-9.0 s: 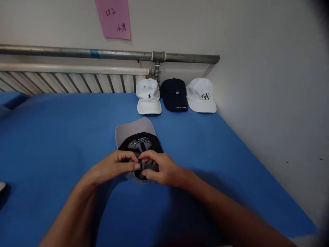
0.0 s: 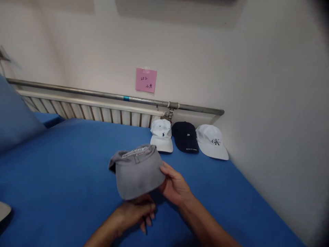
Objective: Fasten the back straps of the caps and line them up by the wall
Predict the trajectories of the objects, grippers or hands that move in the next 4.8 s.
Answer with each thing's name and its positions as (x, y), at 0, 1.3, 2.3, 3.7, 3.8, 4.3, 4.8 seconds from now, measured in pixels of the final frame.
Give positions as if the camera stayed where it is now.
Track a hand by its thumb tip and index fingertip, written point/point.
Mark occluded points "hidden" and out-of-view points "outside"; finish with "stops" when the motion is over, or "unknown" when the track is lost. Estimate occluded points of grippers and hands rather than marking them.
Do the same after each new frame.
gray "Always" baseball cap: (138, 170) (138, 135) stops
left hand: (157, 204)/(153, 210) (157, 207)/(152, 210) outside outside/(69, 227) outside/(82, 217) unknown
right hand: (159, 167)/(156, 161) (145, 144)/(146, 143) (148, 191)/(146, 188) outside outside outside outside

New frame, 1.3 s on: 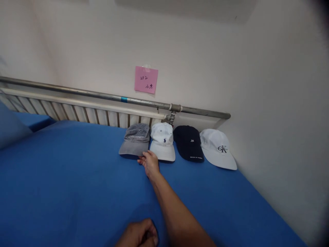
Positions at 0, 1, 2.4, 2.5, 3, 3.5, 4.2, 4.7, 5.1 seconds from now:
left hand: (158, 239)/(153, 243) outside outside outside unknown
right hand: (144, 152)/(145, 150) (147, 219)/(144, 212) unknown

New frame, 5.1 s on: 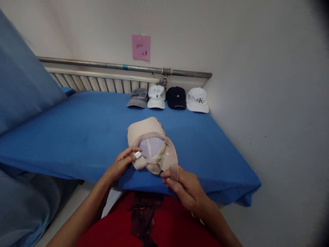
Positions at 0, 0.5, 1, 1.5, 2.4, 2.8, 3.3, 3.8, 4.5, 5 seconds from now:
right hand: (170, 177)/(160, 176) (149, 149)/(150, 155) (145, 151)/(145, 153) (143, 152)/(146, 155) (146, 151)/(147, 152) (146, 155)/(146, 155) (145, 155)/(146, 156) (144, 155)/(145, 157) (143, 157)/(145, 151) (142, 157)/(143, 151)

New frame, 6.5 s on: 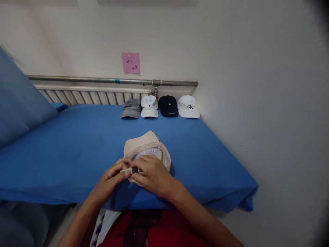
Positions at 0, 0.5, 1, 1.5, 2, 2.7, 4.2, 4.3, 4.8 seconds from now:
left hand: (129, 171)/(128, 179) (129, 171)/(124, 179) (134, 170)/(135, 166) (144, 173)/(142, 178) (140, 169)/(143, 175) (137, 183)/(140, 184) (145, 168)/(146, 170) (146, 171)/(147, 170) (139, 174)/(137, 177)
right hand: (132, 174)/(130, 169) (140, 174)/(138, 173) (144, 175)/(138, 171) (147, 174)/(142, 172) (147, 172)/(144, 171) (140, 177)/(135, 179) (150, 174)/(148, 173) (148, 176)/(145, 174) (146, 181)/(144, 181)

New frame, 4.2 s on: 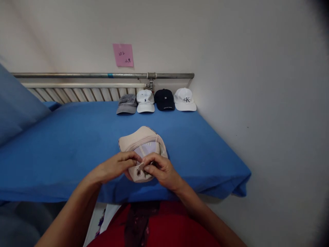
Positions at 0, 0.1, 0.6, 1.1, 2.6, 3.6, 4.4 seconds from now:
left hand: (140, 162)/(141, 164) (141, 164)/(143, 163) (135, 168)/(133, 171) (138, 167)/(131, 164) (140, 160)/(133, 158) (138, 164)/(132, 162) (136, 163)/(143, 164)
right hand: (145, 167)/(143, 166) (143, 170)/(140, 167) (141, 174)/(140, 174) (145, 167)/(143, 168) (141, 163)/(142, 165) (141, 165)/(139, 161) (147, 167)/(143, 164)

